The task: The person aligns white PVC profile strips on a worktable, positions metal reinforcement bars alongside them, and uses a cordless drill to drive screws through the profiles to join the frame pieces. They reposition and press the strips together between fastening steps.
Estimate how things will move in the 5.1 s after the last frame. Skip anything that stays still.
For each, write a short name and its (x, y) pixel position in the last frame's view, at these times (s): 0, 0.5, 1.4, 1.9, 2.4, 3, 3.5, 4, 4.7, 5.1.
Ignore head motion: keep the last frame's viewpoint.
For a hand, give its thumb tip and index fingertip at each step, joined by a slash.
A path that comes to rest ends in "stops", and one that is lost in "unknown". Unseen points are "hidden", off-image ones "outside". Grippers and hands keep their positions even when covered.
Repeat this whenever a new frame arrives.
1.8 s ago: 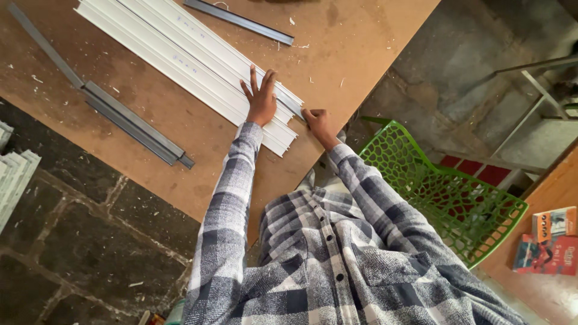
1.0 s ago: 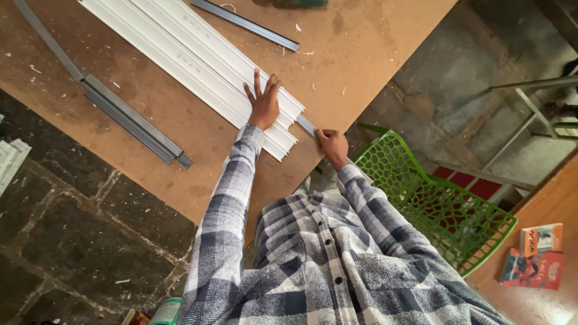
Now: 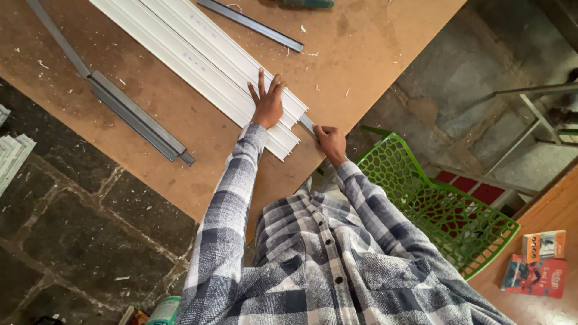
grey metal reinforcement bar: (322, 138) (307, 126) (313, 165) (312, 163) (315, 170) (309, 166) (304, 156) (303, 159) (301, 159) (325, 162)
left hand: (281, 98)/(287, 80) (281, 97)/(290, 79) (292, 124)/(284, 100) (295, 125)/(286, 99) (297, 132)/(287, 105) (296, 132)/(290, 106) (298, 133)/(292, 106) (300, 133)/(294, 107) (299, 131)/(293, 105) (300, 123)/(290, 97)
right hand: (313, 122)/(316, 137) (302, 106)/(303, 125) (311, 156)/(313, 164) (311, 157)/(312, 162) (312, 161)/(316, 163) (308, 157)/(309, 163) (300, 150)/(305, 161) (301, 149)/(304, 155) (299, 148)/(301, 152) (325, 157)/(331, 168)

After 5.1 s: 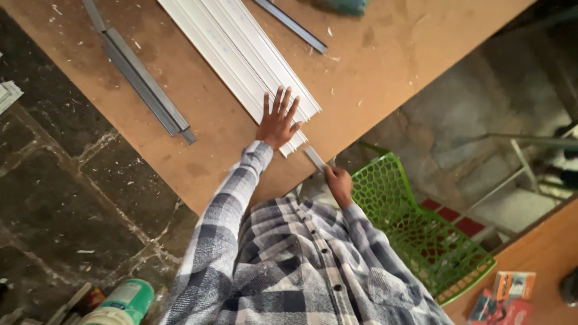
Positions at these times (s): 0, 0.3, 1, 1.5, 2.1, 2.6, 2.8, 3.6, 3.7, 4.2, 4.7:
grey metal reinforcement bar: (322, 165) (378, 110) (383, 48) (383, 48) outside outside stops
white PVC profile: (214, 56) (214, 56) (204, 37) (225, 64) stops
white PVC profile: (240, 34) (240, 34) (230, 18) (247, 54) (250, 41) stops
left hand: (304, 122)/(300, 94) (301, 107)/(289, 77) (299, 101)/(286, 72) (298, 133)/(289, 107) (296, 143)/(288, 119) (304, 141)/(294, 119) (286, 120)/(274, 102) unknown
right hand: (323, 161)/(326, 173) (368, 106)/(375, 110) (298, 92)/(303, 80) (303, 130)/(307, 119) (398, 55)/(391, 31) outside outside outside outside outside outside

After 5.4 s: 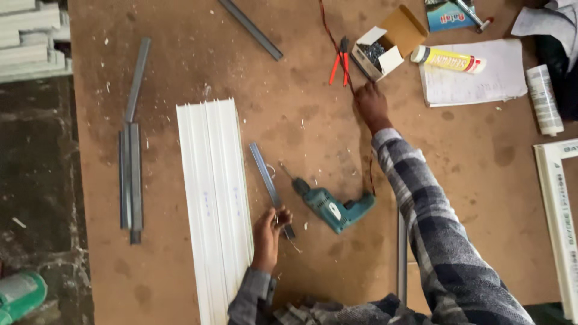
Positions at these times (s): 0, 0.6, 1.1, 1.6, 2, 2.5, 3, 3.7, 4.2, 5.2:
teal electric drill: (329, 209) (329, 209) (329, 209) (331, 203) (323, 200) (312, 282) (324, 322) (323, 297) (306, 285) outside
handful of small screws: (276, 218) (312, 157) (305, 179) (274, 236) (164, 308) outside (212, 323) (201, 315) (211, 315) (227, 308)
left hand: (270, 211)/(281, 210) (301, 148)/(315, 146) (294, 172)/(308, 167) (271, 220)/(283, 223) (181, 311)/(178, 295) (215, 323)/(221, 312) (203, 295)/(210, 283) (198, 315)/(205, 304) (205, 314)/(213, 303) (225, 296)/(233, 298)
right hand: (352, 87)/(354, 86) (342, 116)/(341, 113) (366, 77)/(366, 75) (345, 229)/(345, 192) (332, 220)/(335, 190) (336, 299)/(323, 267) outside/(347, 319) (339, 316)/(341, 282) (318, 296)/(322, 262) outside

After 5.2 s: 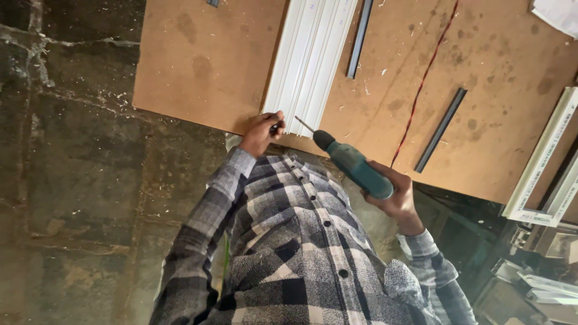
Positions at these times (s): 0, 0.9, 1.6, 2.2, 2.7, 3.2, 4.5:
teal electric drill: (359, 169) (352, 169) (349, 177) (361, 171) (359, 165) (361, 155) (357, 132)
handful of small screws: (275, 127) (280, 121) (294, 136) (297, 122) (305, 120) (316, 120) hidden
left hand: (278, 114)/(282, 121) (283, 109)/(289, 117) (302, 126)/(301, 136) (301, 110)/(302, 120) (315, 106)/(314, 116) (322, 110)/(326, 115) (373, 92)/(363, 101)
right hand: (365, 194)/(371, 163) (357, 193)/(362, 162) (359, 201)/(356, 168) (368, 195)/(370, 164) (366, 188)/(365, 156) (368, 178)/(367, 146) (353, 145)/(362, 121)

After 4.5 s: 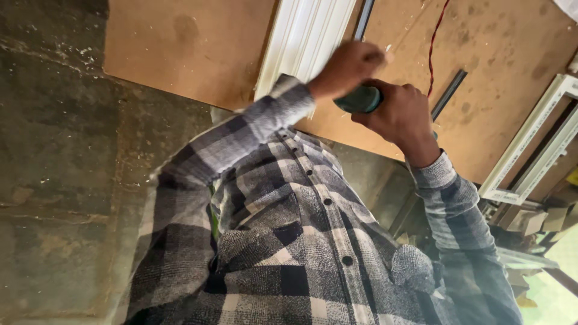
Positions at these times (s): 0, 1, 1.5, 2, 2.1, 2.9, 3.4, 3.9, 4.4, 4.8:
teal electric drill: (359, 99) (357, 100) (354, 97) (340, 94) (339, 93) (355, 113) (345, 116) (343, 118) (342, 110) (337, 101)
handful of small screws: hidden hidden hidden hidden hidden (258, 79) (270, 74) (276, 74) hidden hidden
left hand: (380, 55)/(367, 65) (385, 66)/(364, 78) (379, 58)/(363, 72) (266, 23)/(276, 22) (261, 43)/(270, 37) (262, 64)/(265, 68) (274, 59)/(277, 69) (281, 59)/(282, 70) (281, 66)/(284, 64) (284, 70)/(282, 61)
right hand: (355, 114)/(366, 87) (351, 112)/(366, 97) (350, 111)/(361, 92) (347, 110)/(344, 80) (348, 110)/(343, 81) (360, 133)/(365, 98) (349, 137)/(357, 104) (350, 141)/(353, 107) (350, 134)/(351, 99) (348, 123)/(343, 88)

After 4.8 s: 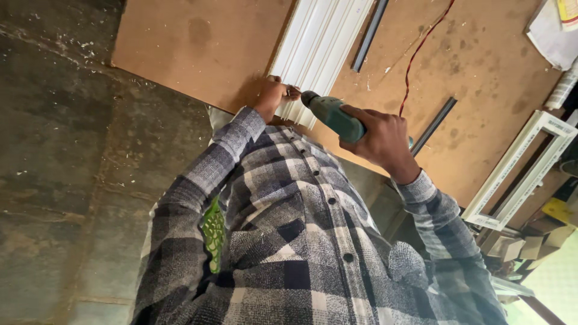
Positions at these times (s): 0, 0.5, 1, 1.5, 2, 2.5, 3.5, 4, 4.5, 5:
teal electric drill: (337, 118) (321, 112) (317, 66) (310, 48) (322, 55) (333, 81) (334, 73) (323, 75) stops
left hand: (288, 87)/(287, 78) (288, 87)/(287, 82) (242, 99)/(238, 94) (292, 57)/(289, 48) (292, 55)/(288, 55) (300, 70)/(296, 65) (328, 98)/(332, 64) (319, 98)/(318, 66) (323, 99)/(325, 64) (321, 101)/(324, 68)
right hand: (345, 138)/(343, 108) (330, 131)/(327, 100) (322, 81)/(322, 55) (321, 64)/(316, 36) (331, 70)/(324, 40) (342, 98)/(336, 70) (337, 91)/(352, 78) (332, 90)/(339, 78) (333, 88)/(344, 77) (333, 91)/(338, 73)

